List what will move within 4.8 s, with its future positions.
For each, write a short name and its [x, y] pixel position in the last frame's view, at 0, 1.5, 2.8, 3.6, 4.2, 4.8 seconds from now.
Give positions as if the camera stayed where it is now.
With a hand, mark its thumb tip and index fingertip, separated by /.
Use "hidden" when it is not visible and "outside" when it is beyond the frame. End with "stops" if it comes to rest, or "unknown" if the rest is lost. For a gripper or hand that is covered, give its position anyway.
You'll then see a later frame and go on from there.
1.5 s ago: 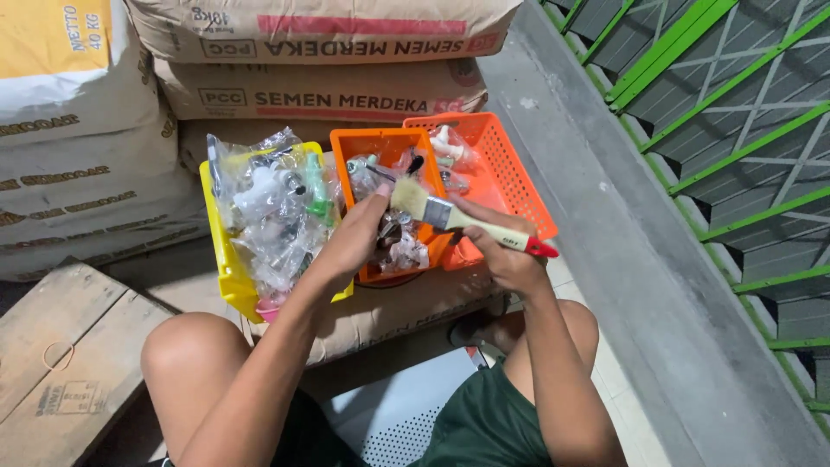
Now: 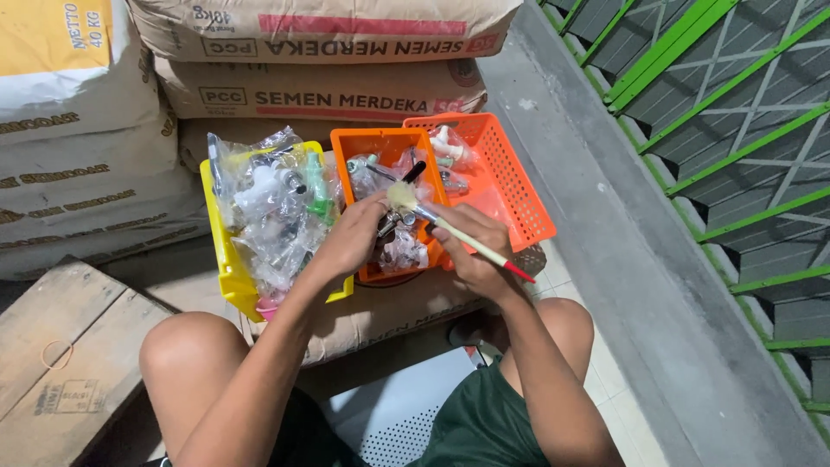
cream paintbrush with red tip: [456, 232] [466, 225] [502, 210] [497, 216] [499, 211] [475, 214]
metal faucet with black lever: [393, 210] [398, 208] [384, 196] [388, 192] [398, 200] [398, 206]
left hand: [377, 205]/[396, 196] [384, 192]/[394, 182] [368, 184]/[386, 196] [379, 189]/[394, 191] [402, 197]/[405, 175] [397, 193]/[410, 199]
right hand: [434, 228]/[426, 205] [444, 215]/[436, 195] [492, 202]/[475, 186] [487, 200]/[466, 178] [491, 198]/[470, 173] [462, 213]/[451, 182]

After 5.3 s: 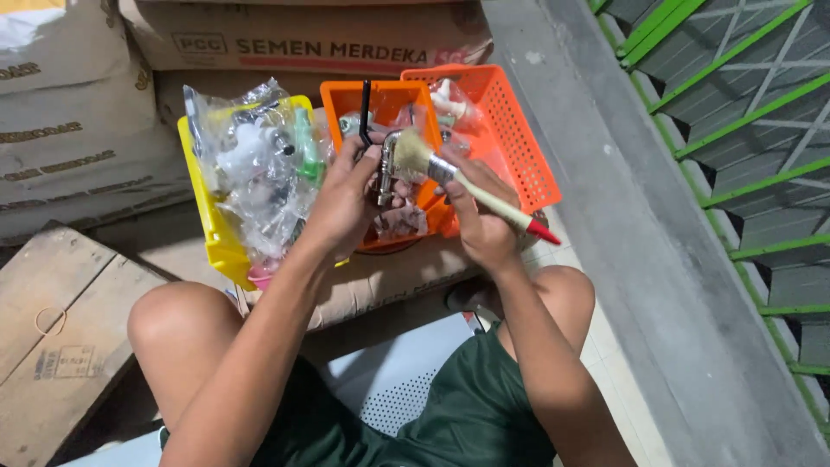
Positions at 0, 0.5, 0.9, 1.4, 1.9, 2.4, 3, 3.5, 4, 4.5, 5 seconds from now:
cream paintbrush with red tip: [472, 188] [459, 210] [492, 175] [464, 206] [485, 194] [503, 178] [484, 188] [484, 188] [467, 201] [491, 187] [477, 196]
metal faucet with black lever: [383, 156] [387, 151] [382, 146] [381, 165] [386, 173] [392, 175] [403, 176] [405, 171] [383, 159] [399, 165] [396, 169]
left hand: [375, 147]/[386, 137] [370, 148]/[385, 145] [370, 139]/[388, 137] [383, 148]/[383, 144] [386, 160]/[413, 187] [388, 134]/[408, 193] [428, 180]/[412, 176] [407, 177]/[415, 186] [369, 147]/[376, 167] [399, 162]/[408, 152] [394, 159]/[403, 186]
right hand: [449, 180]/[443, 150] [427, 203]/[411, 180] [461, 166]/[448, 155] [428, 197]/[413, 170] [461, 185]/[444, 159] [471, 166]/[472, 136] [445, 177]/[440, 150] [447, 177]/[439, 151] [433, 189]/[425, 166] [455, 174]/[451, 147] [441, 182]/[427, 163]

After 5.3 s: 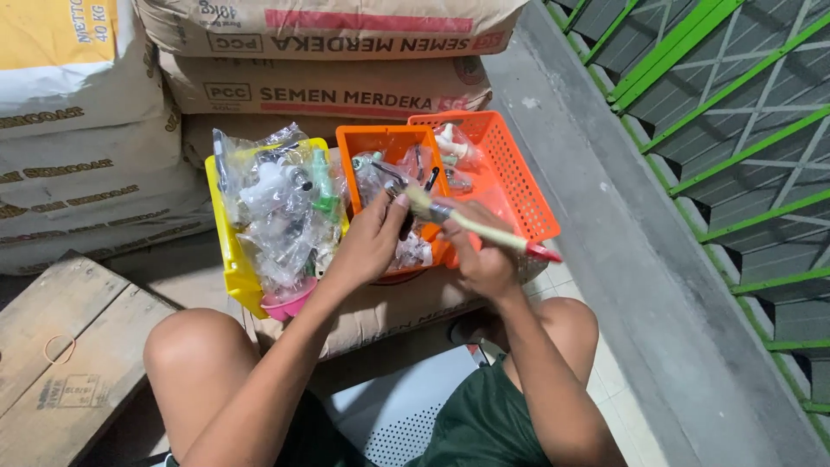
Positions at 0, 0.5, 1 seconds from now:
cream paintbrush with red tip: [477, 227] [490, 214] [471, 232]
left hand: [400, 199]/[406, 223] [403, 213]/[400, 203] [399, 201]/[406, 201]
right hand: [443, 219]/[434, 199] [463, 201]/[462, 175] [443, 221]/[433, 218]

